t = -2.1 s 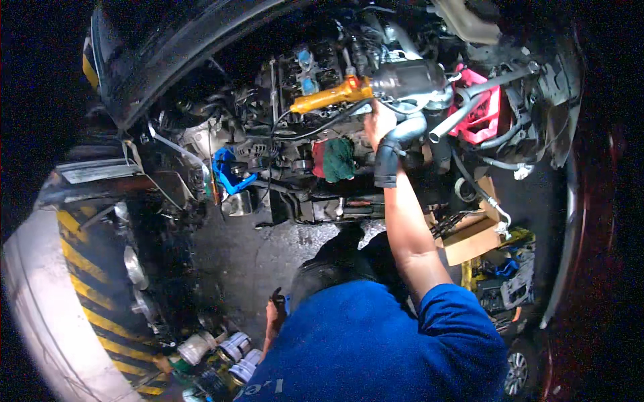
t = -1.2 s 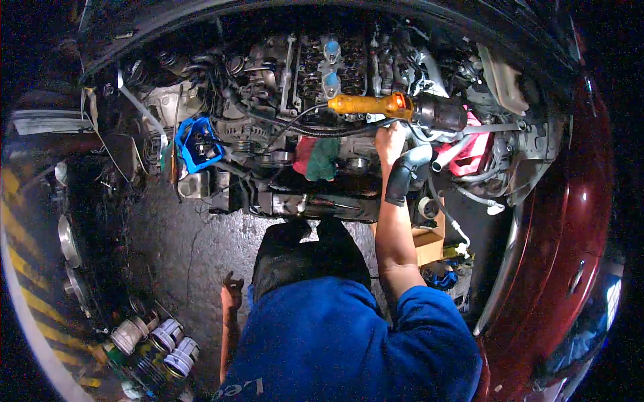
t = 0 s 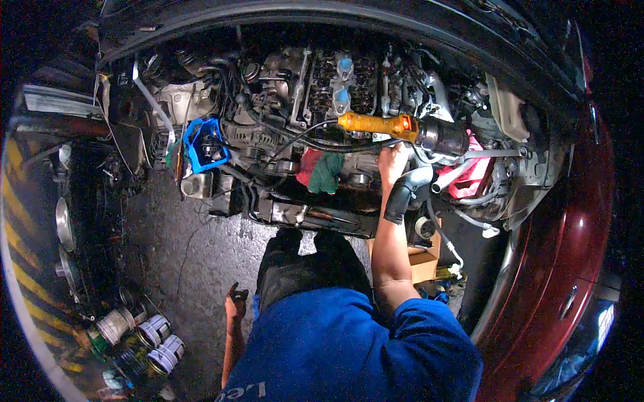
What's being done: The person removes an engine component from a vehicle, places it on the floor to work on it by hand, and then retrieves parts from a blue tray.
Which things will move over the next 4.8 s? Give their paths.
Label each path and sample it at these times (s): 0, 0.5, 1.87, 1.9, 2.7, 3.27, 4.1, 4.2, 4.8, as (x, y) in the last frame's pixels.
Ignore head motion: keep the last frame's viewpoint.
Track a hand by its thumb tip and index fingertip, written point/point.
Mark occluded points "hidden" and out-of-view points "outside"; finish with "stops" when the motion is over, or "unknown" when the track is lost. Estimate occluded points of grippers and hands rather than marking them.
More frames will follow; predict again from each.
work lamp with orange handle: (408, 128) (408, 128) (408, 128) (408, 128) (408, 128) (408, 128) (403, 128) (388, 126) (318, 132)
left hand: (246, 292)/(238, 284) (247, 290)/(237, 283) (249, 285)/(239, 277) (249, 285)/(239, 276) (249, 285)/(239, 276) (243, 262)/(233, 251) (368, 133)/(389, 106) (352, 134)/(375, 105) (278, 158)/(274, 120)
right hand: (385, 144)/(387, 140) (380, 148)/(382, 139) (383, 147)/(385, 140) (383, 147)/(384, 140) (387, 146)/(386, 143) (387, 144)/(388, 137) (380, 147)/(379, 140) (366, 147)/(365, 141) (388, 148)/(388, 138)

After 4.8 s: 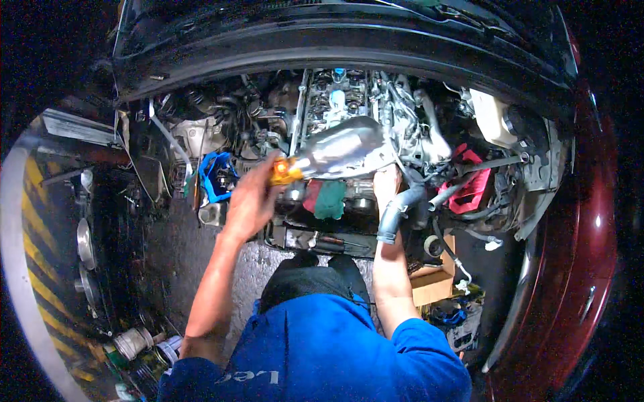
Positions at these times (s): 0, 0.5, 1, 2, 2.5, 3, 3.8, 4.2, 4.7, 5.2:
work lamp with orange handle: (314, 162) (255, 134) (264, 128) (249, 135) stops
left hand: (278, 188)/(273, 154) (241, 167)/(230, 149) (249, 160)/(238, 139) (245, 168)/(238, 155) (324, 154)/(325, 152) (325, 152)/(328, 149) (330, 145)/(331, 147) stops
right hand: (389, 171)/(388, 161) (388, 166)/(391, 151) (373, 199)/(385, 190) (357, 66)/(363, 59) (365, 47)/(366, 32) (350, 52)/(356, 40) (355, 59)/(358, 52) stops

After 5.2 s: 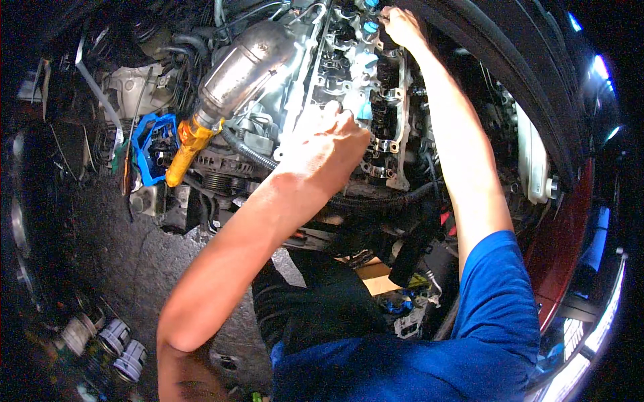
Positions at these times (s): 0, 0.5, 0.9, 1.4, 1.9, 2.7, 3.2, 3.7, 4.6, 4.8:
metal camshaft carrier frame: (363, 72) (363, 70) (368, 69) (373, 79) (383, 110) (382, 214) (337, 266) (336, 318) (329, 363) (331, 361)
bunch of blue plugs: (369, 62) (371, 55) (374, 49) (379, 56) (389, 85) (392, 220) (341, 303) (318, 372) (318, 398) (317, 397)
left hand: (347, 145)/(346, 146) (344, 140)/(342, 142) (354, 144)/(353, 137) (357, 163)/(356, 161) (351, 226)/(352, 223) (313, 358)/(313, 345) (226, 363)/(238, 355) (213, 365)/(221, 360) (239, 375)/(249, 370) (242, 376)/(254, 371)

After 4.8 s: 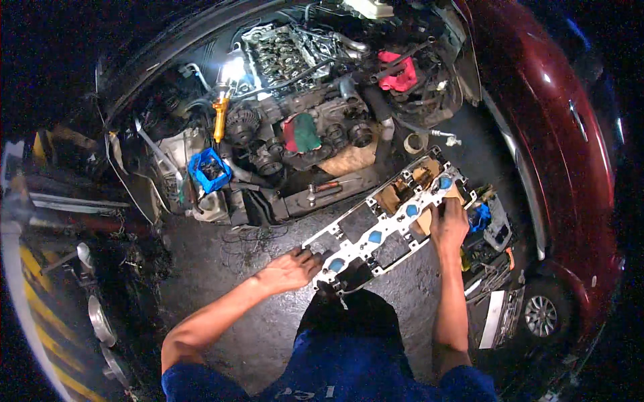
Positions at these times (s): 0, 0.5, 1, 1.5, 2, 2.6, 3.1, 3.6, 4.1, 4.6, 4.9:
metal camshaft carrier frame: (389, 225) (382, 223) (375, 224) (372, 227) (367, 228) (372, 219) (420, 207) (492, 182) (599, 171) (607, 227) (581, 235)
bunch of blue plugs: (375, 237) (365, 234) (356, 235) (352, 236) (347, 237) (352, 225) (409, 210) (506, 175) hidden hidden hidden
left hand: (306, 273)/(316, 262) (292, 268)/(305, 258) (278, 262)/(294, 253) (277, 258)/(295, 249) (278, 257)/(290, 248) (279, 242)/(292, 235) (327, 226)/(342, 220) (483, 196)/(500, 177) unknown
right hand: (436, 207)/(446, 201) (428, 208)/(439, 203) (423, 212)/(436, 207) (421, 218)/(433, 217) (413, 219)/(424, 216) (414, 214)/(425, 213) (459, 206)/(470, 205) (515, 185)/(517, 186) (568, 197)/(562, 188) (571, 244)/(569, 231) (535, 257)/(529, 251)

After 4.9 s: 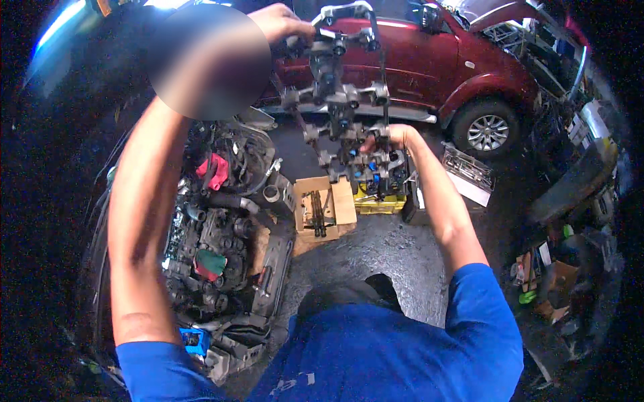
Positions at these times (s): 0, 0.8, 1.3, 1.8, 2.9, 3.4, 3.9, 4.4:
metal camshaft carrier frame: (335, 100) (361, 157) (347, 170) (348, 174) (362, 214) (356, 263) (367, 261) (357, 247)
bunch of blue plugs: hidden (363, 173) (356, 186) hidden hidden hidden hidden (351, 246)
left hand: (306, 42)/(303, 40) (354, 111)/(341, 123) (347, 120)/(339, 131) (341, 126)/(336, 138) (359, 222)/(350, 232) (378, 252)/(375, 252) (388, 257)/(385, 254) (362, 256)/(360, 257)
right hand: (364, 147)/(362, 150) (374, 179)/(372, 187) (365, 187)/(369, 196) (367, 194)/(365, 199) (365, 205)/(358, 215) (370, 233)/(367, 240) (392, 235)/(388, 241) (394, 241)/(395, 243)

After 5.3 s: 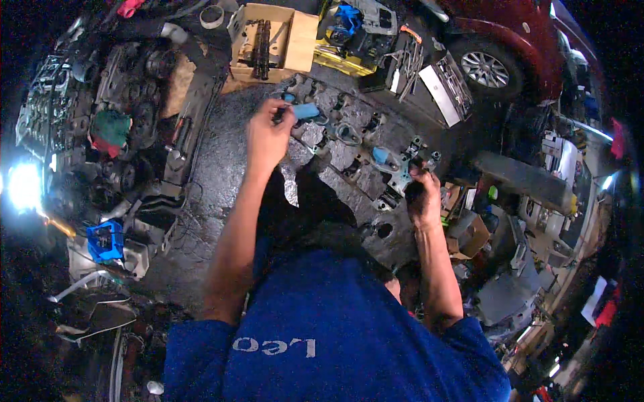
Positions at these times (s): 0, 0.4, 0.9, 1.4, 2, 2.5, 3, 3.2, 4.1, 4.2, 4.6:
metal camshaft carrier frame: (353, 140) (357, 129) (381, 152) (408, 176) (411, 170) (409, 164) (406, 167) (406, 167) (422, 182) (430, 184) (447, 179)
bunch of blue plugs: (302, 111) (388, 155) (320, 104) (362, 111) (352, 82) (303, 66) (329, 81) (333, 82) (263, 97) (274, 107) (332, 103)
left hand: (297, 114)/(294, 109) (393, 171)/(399, 152) (314, 107)/(311, 104) (368, 120)/(373, 99) (346, 92)/(340, 82) (307, 73)/(295, 62) (337, 91)/(335, 73) (338, 100)/(338, 82) (264, 101)/(259, 98) (273, 105)/(268, 102) (334, 102)/(328, 97)
right hand: (415, 171)/(414, 165) (426, 176)/(419, 168) (438, 192)/(434, 185) (465, 229)/(464, 218) (472, 230)/(468, 212) (480, 234)/(477, 219) (479, 240)/(475, 220) (479, 238)/(476, 218) (457, 230)/(454, 224) (460, 226)/(453, 223) (468, 213)/(461, 208)

